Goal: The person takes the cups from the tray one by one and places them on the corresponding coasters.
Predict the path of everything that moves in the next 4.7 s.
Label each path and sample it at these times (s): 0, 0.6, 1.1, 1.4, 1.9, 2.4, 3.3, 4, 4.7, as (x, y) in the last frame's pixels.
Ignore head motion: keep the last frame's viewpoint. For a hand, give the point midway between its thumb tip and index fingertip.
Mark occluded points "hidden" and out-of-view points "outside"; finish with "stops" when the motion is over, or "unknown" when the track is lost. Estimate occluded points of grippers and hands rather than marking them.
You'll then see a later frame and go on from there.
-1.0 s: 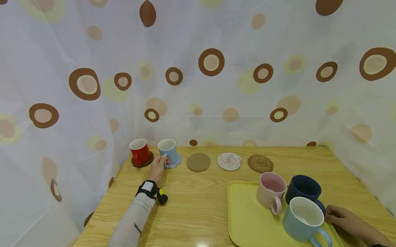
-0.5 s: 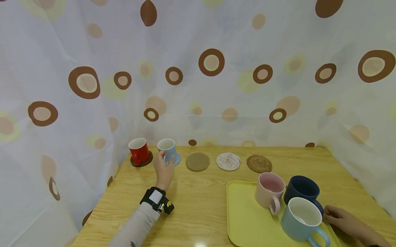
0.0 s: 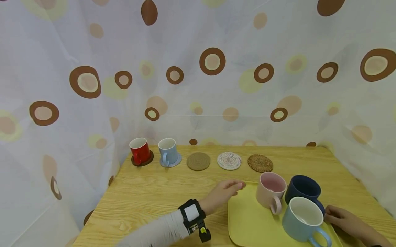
pink mug: (271, 190) (271, 190) (271, 190) (274, 192) (267, 190) (240, 166) (197, 150) stops
left hand: (246, 181) (277, 200) (280, 204) (276, 205) (266, 201) (243, 176) (203, 155) (203, 158) (224, 171)

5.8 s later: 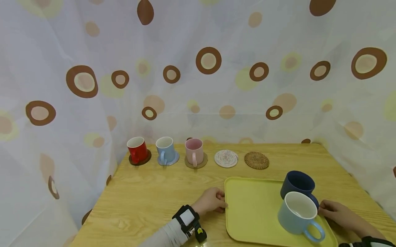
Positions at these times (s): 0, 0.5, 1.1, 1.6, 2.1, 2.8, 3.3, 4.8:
light blue mug: (298, 213) (298, 213) (298, 213) (295, 212) (267, 193) (237, 146) (231, 143) (227, 150)
right hand: (316, 206) (329, 210) (314, 224) (310, 223) (282, 201) (244, 150) (235, 147) (250, 141)

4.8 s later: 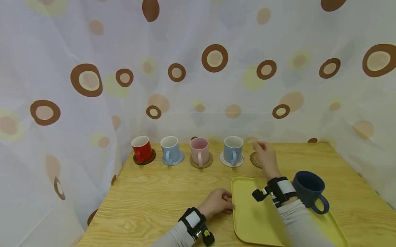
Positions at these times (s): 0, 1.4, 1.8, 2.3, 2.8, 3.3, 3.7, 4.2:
dark navy mug: (308, 189) (307, 190) (307, 189) (300, 178) (276, 148) (266, 148) (265, 150) (265, 151)
right hand: (257, 141) (319, 193) (314, 196) (306, 182) (279, 152) (267, 150) (265, 152) (269, 154)

